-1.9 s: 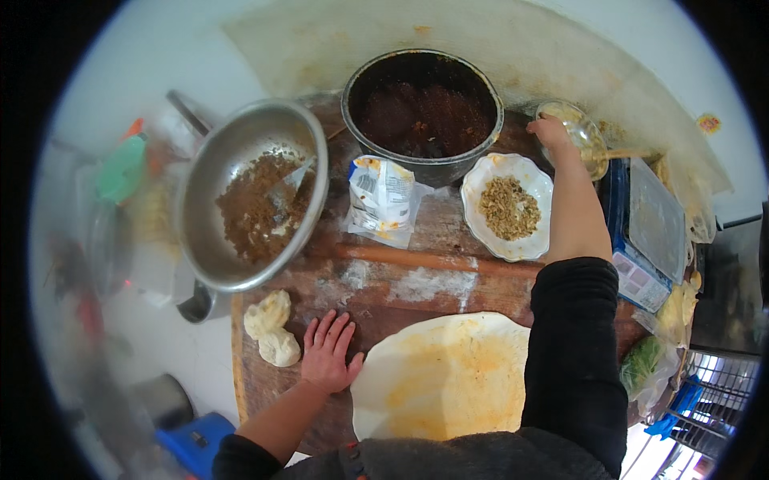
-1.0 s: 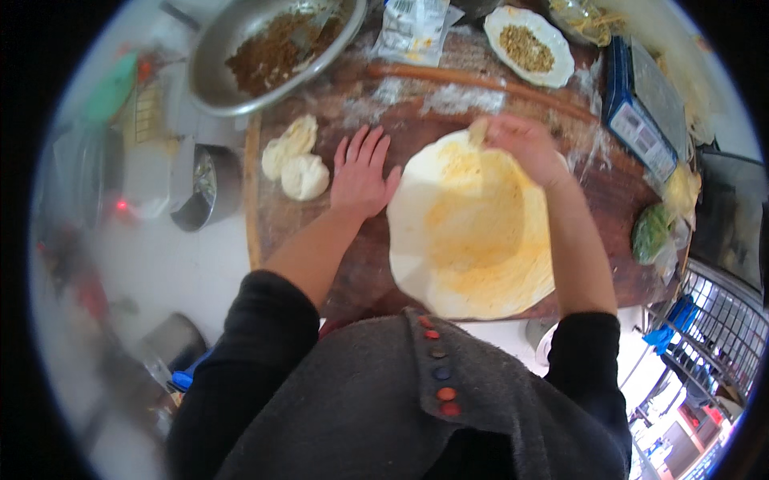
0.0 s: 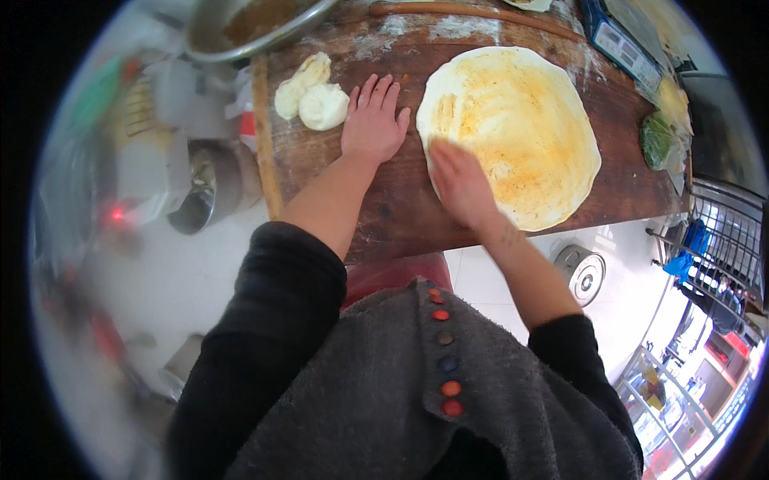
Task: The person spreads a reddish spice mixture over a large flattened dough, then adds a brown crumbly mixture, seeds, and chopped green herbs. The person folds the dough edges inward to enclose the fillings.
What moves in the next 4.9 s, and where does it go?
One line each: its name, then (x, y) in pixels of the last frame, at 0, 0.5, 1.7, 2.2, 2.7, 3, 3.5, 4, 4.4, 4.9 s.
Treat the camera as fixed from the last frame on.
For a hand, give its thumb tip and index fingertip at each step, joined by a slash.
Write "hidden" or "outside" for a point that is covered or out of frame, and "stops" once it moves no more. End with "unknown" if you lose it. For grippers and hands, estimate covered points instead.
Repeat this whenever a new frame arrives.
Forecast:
right hand: (435, 173)/(434, 153) (439, 224)/(455, 183) (464, 234)/(489, 200) (491, 197)/(496, 206) (465, 213)/(500, 183) (415, 140)/(440, 102) (418, 139)/(426, 98) (525, 89)/(547, 78) (544, 47)/(545, 50) outside

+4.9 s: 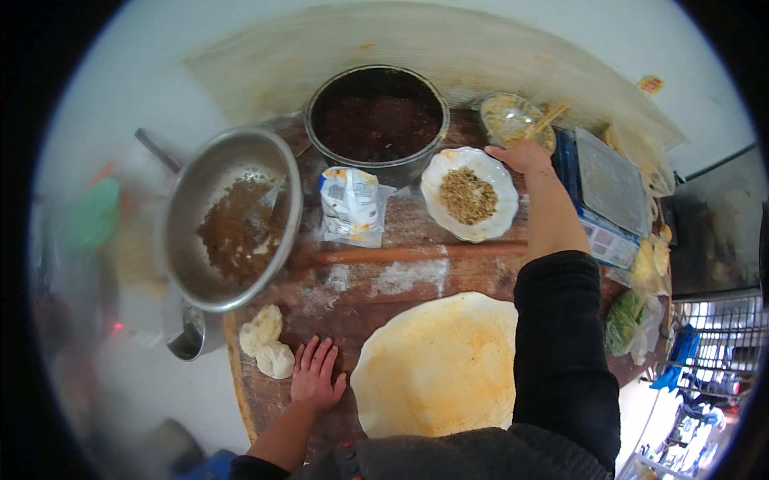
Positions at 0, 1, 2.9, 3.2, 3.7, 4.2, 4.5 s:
left hand: (342, 375)/(335, 348) (342, 367)/(334, 339) (344, 352)/(336, 326) (346, 350)/(336, 322) (350, 353)/(340, 324) (349, 350)/(339, 321) (344, 349)/(336, 322)
right hand: (487, 149)/(516, 145) (489, 255)/(485, 246) (482, 418)/(499, 409) (414, 444)/(425, 429) (382, 419)/(395, 415) (383, 445)/(384, 428) (423, 446)/(429, 429)

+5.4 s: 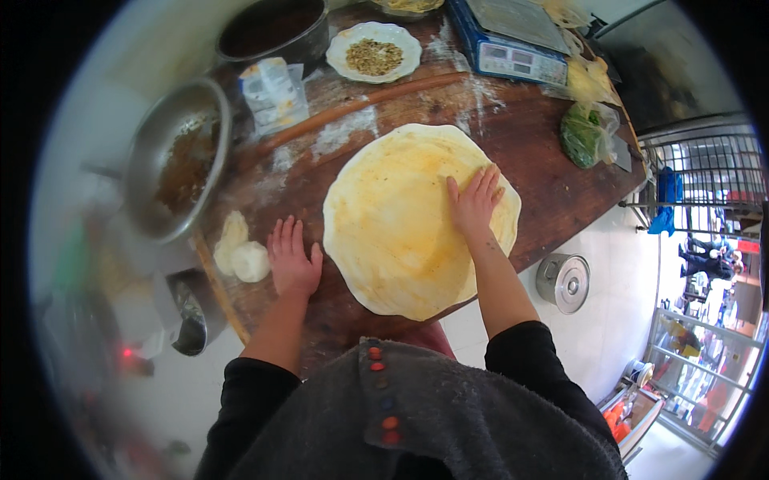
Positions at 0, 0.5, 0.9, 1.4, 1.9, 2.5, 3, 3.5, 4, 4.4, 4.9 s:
right hand: (447, 182)/(481, 168) (352, 185)/(370, 146) (344, 214)/(355, 174) (392, 322)/(383, 292) (466, 290)/(474, 270) (463, 250)/(490, 224) (366, 168)/(404, 135) (445, 180)/(472, 159) (457, 257)/(459, 225) (363, 225)/(377, 185) (405, 159)/(437, 137)

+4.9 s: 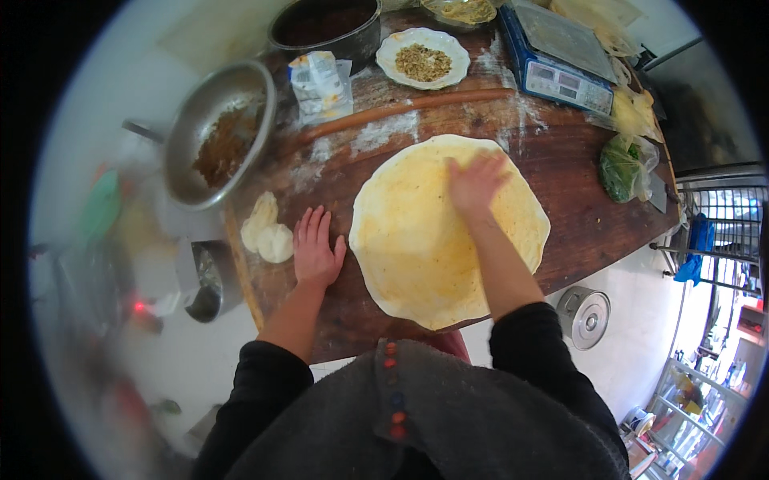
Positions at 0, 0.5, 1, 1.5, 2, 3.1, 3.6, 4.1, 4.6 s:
handful of brown crumbly filling: hidden hidden hidden hidden hidden (412, 188) (255, 87) (312, 24) hidden
left hand: (339, 238)/(327, 213) (342, 237)/(328, 212) (356, 236)/(343, 213) (205, 211)/(213, 215) (200, 193)/(215, 192) (347, 249)/(338, 231) (354, 233)/(339, 209) (361, 240)/(346, 216) (360, 242)/(345, 218)
right hand: (442, 168)/(477, 151) (478, 273)/(467, 247) (416, 253)/(424, 218) (236, 109)/(252, 101) (215, 166)/(231, 152) (414, 166)/(409, 175) (243, 89)/(251, 82) (316, 26)/(322, 26) (366, 34)/(374, 34)

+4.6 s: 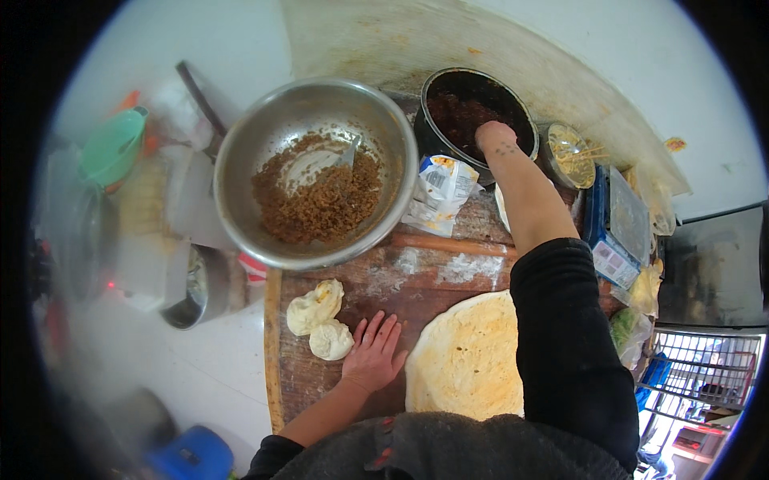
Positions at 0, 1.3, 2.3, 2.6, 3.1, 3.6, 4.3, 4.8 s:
handful of brown crumbly filling: hidden (539, 237) (518, 376) (524, 347) (495, 359) (495, 359) (495, 359) (512, 357)
left hand: (403, 353)/(395, 325) (396, 342)/(389, 313) (392, 334)/(388, 307) (390, 335)/(387, 309) (389, 333)/(386, 306) (392, 341)/(386, 312) (394, 340)/(390, 312) (394, 330)/(389, 301)
right hand: (480, 136)/(483, 138) (534, 200)/(527, 213) (514, 365)/(511, 356) (505, 360)/(508, 346) (520, 370)/(518, 362) (548, 270)/(546, 255) (552, 267)/(546, 262) (440, 349)/(475, 326)

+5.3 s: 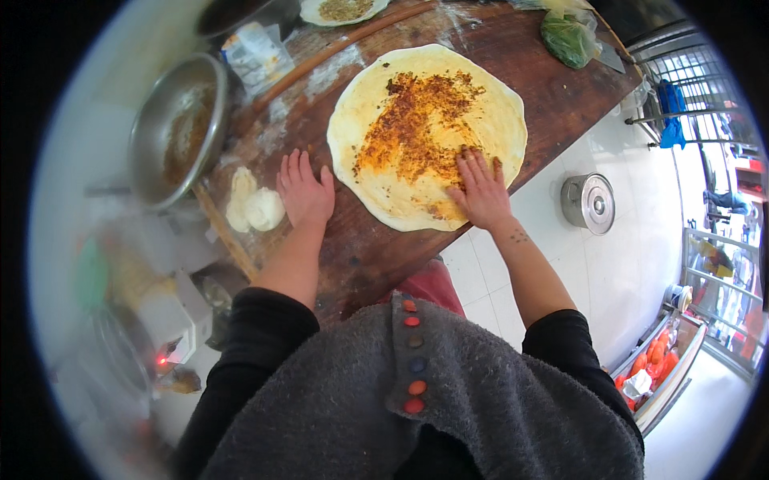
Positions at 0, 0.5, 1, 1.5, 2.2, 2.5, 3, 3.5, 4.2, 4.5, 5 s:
handful of brown crumbly filling: (417, 126) (421, 131) (438, 123) (428, 119) (419, 127) (411, 134) (418, 130) (421, 134) (424, 134) (420, 136) (416, 136)
right hand: (450, 185)/(460, 155) (456, 153)/(471, 124) (355, 106)/(384, 76) (349, 162)/(359, 119) (357, 103)/(368, 74) (425, 76)/(444, 56) (443, 104)/(463, 80) (488, 132)/(495, 136) (441, 202)/(464, 163) (458, 120)/(497, 103) (382, 76)/(409, 50)

